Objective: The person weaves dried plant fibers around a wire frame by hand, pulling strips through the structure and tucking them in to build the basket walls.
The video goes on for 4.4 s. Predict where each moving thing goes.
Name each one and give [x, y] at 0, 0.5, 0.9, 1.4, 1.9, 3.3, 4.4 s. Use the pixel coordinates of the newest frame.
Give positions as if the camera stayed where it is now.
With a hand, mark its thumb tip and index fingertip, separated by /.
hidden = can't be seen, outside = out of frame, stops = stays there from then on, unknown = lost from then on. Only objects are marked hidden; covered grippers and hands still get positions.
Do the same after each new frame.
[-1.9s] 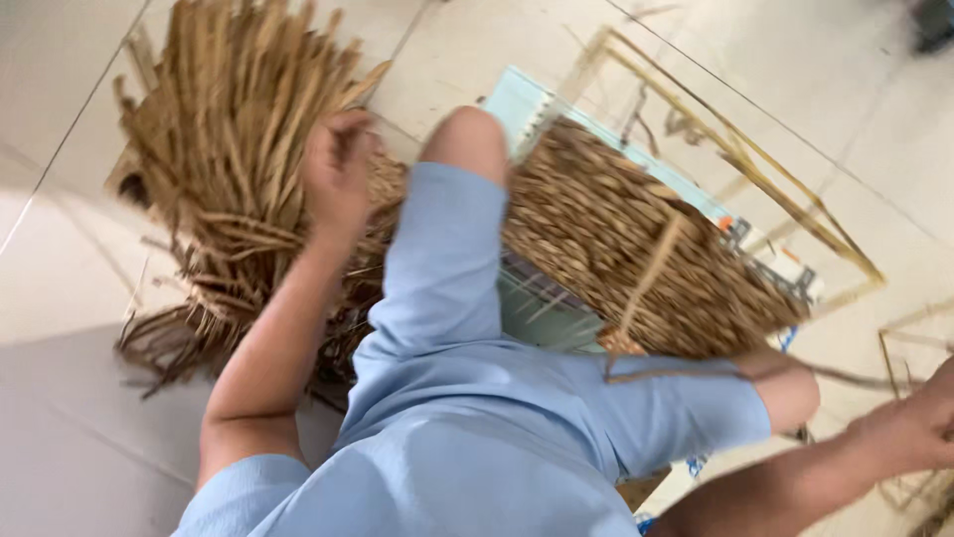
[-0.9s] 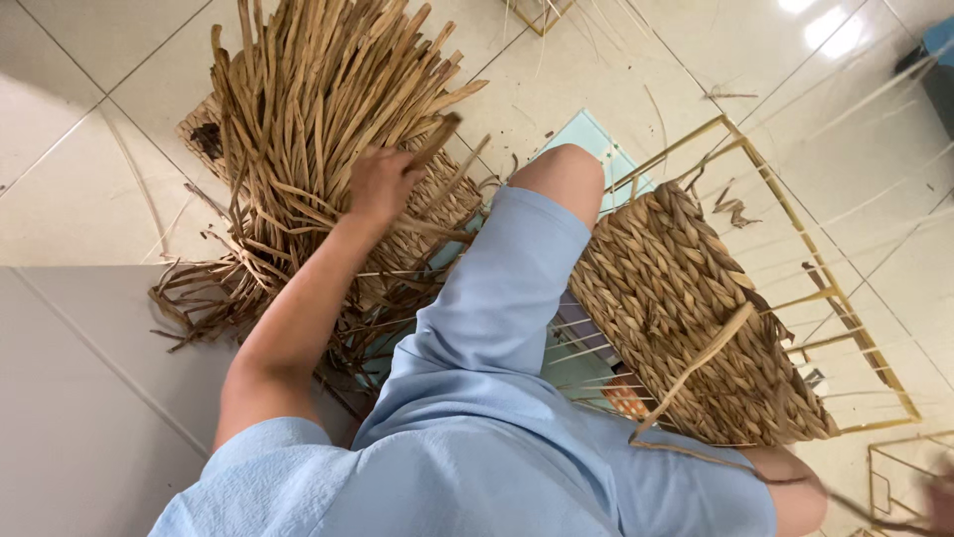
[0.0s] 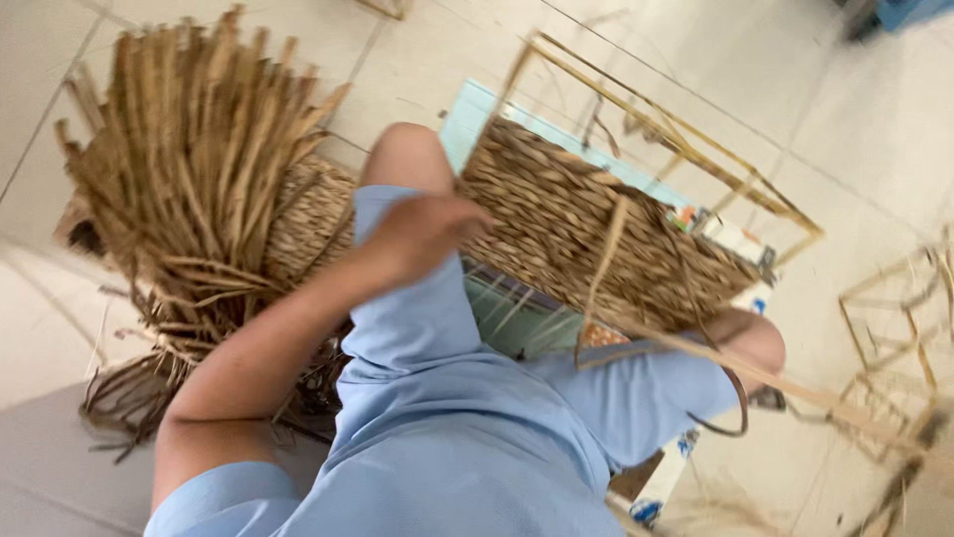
partly woven basket on gold wire frame: [619, 224] [618, 239] [611, 232] [606, 233] [607, 230] [595, 231] [598, 237]
long tan dried fiber strip: [775, 383] [712, 370] [704, 343] [702, 361] [715, 388] [751, 312] [669, 320]
tan fiber strip with thin brown tail: [584, 328] [574, 336] [580, 339] [594, 345] [578, 336] [653, 357] [799, 299]
thin dark brown fiber strip: [708, 336] [708, 336] [725, 358] [722, 362] [733, 363] hidden hidden
left hand: [490, 242]/[497, 237] [631, 203]/[633, 204] [621, 188]/[627, 184] [620, 194]/[618, 194] [639, 213]/[643, 212] [632, 210]/[628, 210] [654, 231]/[649, 218]
right hand: [781, 420]/[781, 401] [695, 312]/[699, 299] [645, 205]/[653, 205] [639, 210]/[641, 196] [634, 245]/[643, 236] [717, 278]/[736, 273] [668, 234]/[669, 220]

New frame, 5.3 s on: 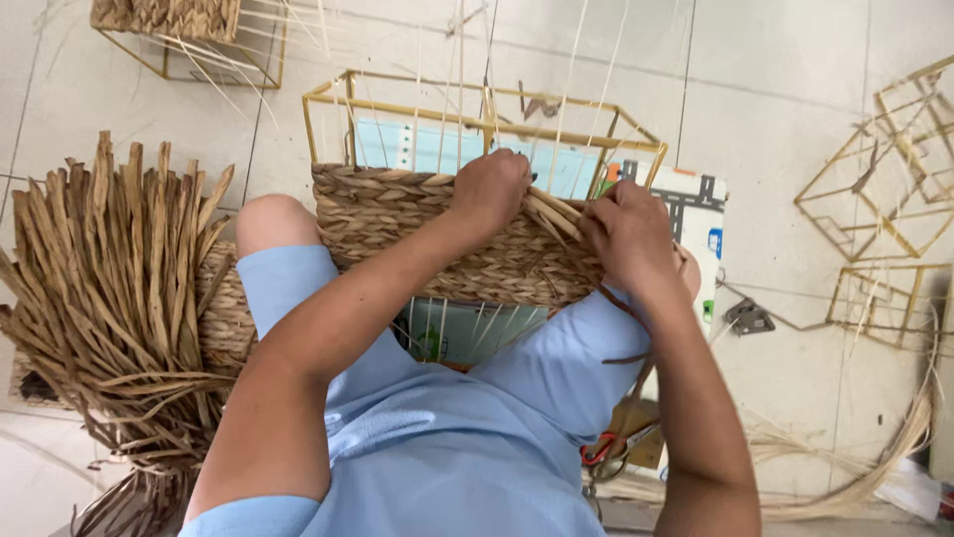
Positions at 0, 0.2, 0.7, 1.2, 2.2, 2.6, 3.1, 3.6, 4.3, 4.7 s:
partly woven basket on gold wire frame: [474, 213] [470, 218] [472, 217] [453, 218] stops
long tan dried fiber strip: [589, 239] [598, 262] [644, 176] [643, 239] [614, 256] [674, 133] [629, 249] [649, 258] [665, 252] [669, 255]
tan fiber strip with thin brown tail: [619, 224] [621, 226] [626, 228] [588, 255] [686, 238] [695, 233] [657, 191] [728, 197] [626, 216] [639, 179]
left hand: [521, 180]/[516, 182] [525, 187]/[529, 181] [545, 200]/[540, 188] [515, 194]/[516, 186] [536, 178]/[537, 172] [554, 179]/[545, 176] [546, 175]/[544, 171] [548, 182]/[551, 182] [567, 203]/[575, 184] [574, 191]/[570, 187]
right hand: [588, 216]/[597, 211] [590, 219]/[596, 212] [614, 185]/[624, 175] [549, 190]/[542, 199] [580, 223]/[586, 205] [590, 189]/[590, 181] [644, 175]/[603, 203] [638, 198]/[658, 160] [615, 226]/[619, 216] [620, 171]/[599, 173]

